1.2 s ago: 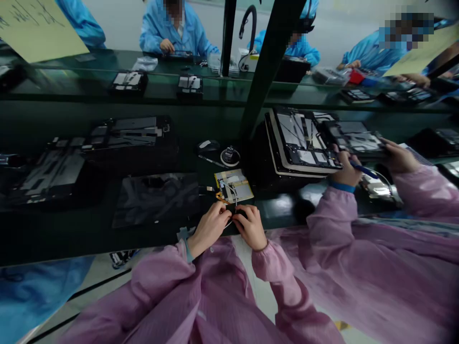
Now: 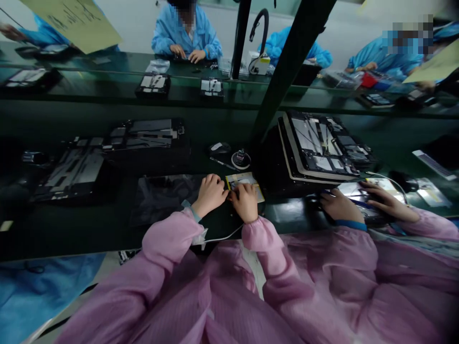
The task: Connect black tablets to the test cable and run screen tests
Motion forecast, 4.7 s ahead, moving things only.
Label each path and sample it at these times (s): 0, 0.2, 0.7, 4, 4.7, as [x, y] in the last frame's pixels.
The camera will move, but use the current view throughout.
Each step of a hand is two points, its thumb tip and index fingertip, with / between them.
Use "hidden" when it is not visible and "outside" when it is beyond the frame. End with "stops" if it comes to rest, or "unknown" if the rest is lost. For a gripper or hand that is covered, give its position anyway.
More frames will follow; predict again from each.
black tablet: [145, 135] [145, 135] [145, 135] [165, 203] [171, 201]
left hand: [226, 191]/[223, 188] [225, 191]/[224, 190] [219, 190]/[217, 184] [154, 234]/[145, 209] [145, 228]/[140, 210]

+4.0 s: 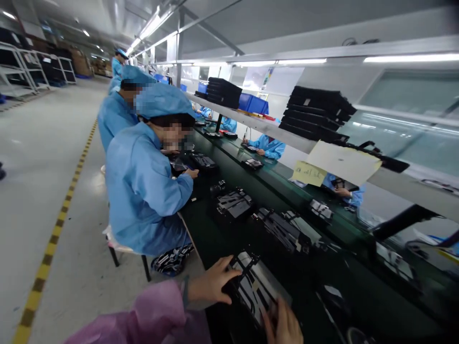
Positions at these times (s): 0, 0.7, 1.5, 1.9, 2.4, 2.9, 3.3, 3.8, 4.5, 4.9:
black tablet: [257, 290] [260, 292] [267, 296] [267, 295] [267, 294] [295, 316] [275, 304] [281, 319] [298, 303] [298, 303]
left hand: [232, 306]/[241, 274] [226, 287]/[237, 269] [228, 289]/[235, 271] [231, 275]/[235, 268] [235, 264]/[247, 270] unknown

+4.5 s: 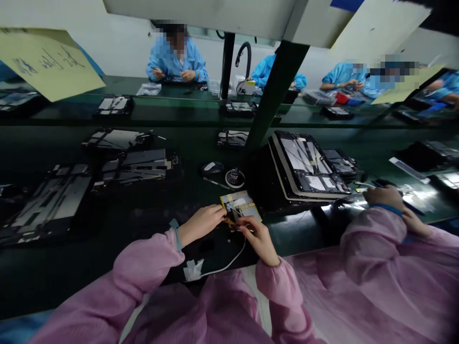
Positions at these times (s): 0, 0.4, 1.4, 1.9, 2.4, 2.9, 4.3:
right hand: [241, 224]/[238, 219] [239, 207]/[233, 209] [235, 212]/[229, 212] [234, 214]/[228, 214] [234, 214]/[228, 213] [234, 214]/[228, 214] [228, 221]/[226, 218]

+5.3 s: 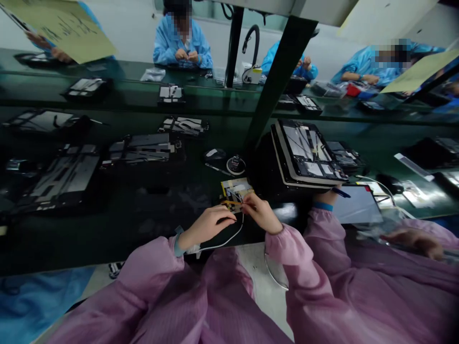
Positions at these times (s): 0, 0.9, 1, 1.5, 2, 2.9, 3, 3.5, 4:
left hand: [234, 221]/[237, 222] [221, 210]/[223, 212] [221, 211]/[223, 213] [221, 211]/[222, 213] [221, 210]/[220, 214] [221, 210]/[220, 214] [222, 211]/[220, 214] [203, 211]/[201, 196] [138, 223]/[134, 213]
right hand: [243, 207]/[242, 207] [227, 207]/[220, 208] [227, 208]/[220, 209] [226, 209]/[221, 211] [226, 210]/[221, 213] [226, 211]/[222, 212] [225, 210]/[223, 213] [250, 186]/[237, 185] [240, 188]/[236, 185]

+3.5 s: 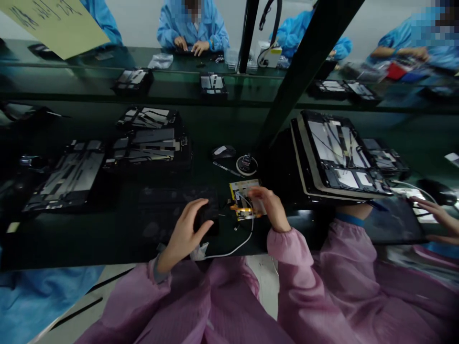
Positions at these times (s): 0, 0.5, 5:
left hand: [208, 219]/[207, 203] [141, 227]/[139, 215] unknown
right hand: [263, 193]/[247, 190] [251, 192]/[246, 188] unknown

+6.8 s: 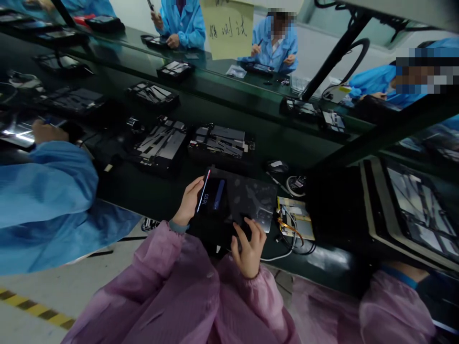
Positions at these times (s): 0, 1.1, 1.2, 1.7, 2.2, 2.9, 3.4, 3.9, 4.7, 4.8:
black tablet: [238, 203] [237, 201] [236, 201] [236, 201] [234, 201] [219, 202] [222, 202] [225, 203] [236, 202] [236, 202]
white test cable: [288, 252] [288, 252] [288, 252] [288, 252] [279, 258] [275, 256] [276, 257] [279, 255] [282, 254] [282, 251]
left hand: [205, 181]/[207, 177] [204, 180]/[208, 176] [204, 180]/[207, 176] [204, 181]/[206, 177] [204, 184]/[203, 179] [198, 186]/[195, 181] unknown
right hand: [237, 236]/[234, 225] [231, 232]/[230, 220] [232, 231]/[231, 219] [235, 233]/[235, 221] [299, 223]/[295, 219] [285, 213]/[281, 214] [286, 215]/[281, 217] [286, 214]/[280, 214] [280, 213]/[275, 211] [279, 213]/[274, 211]

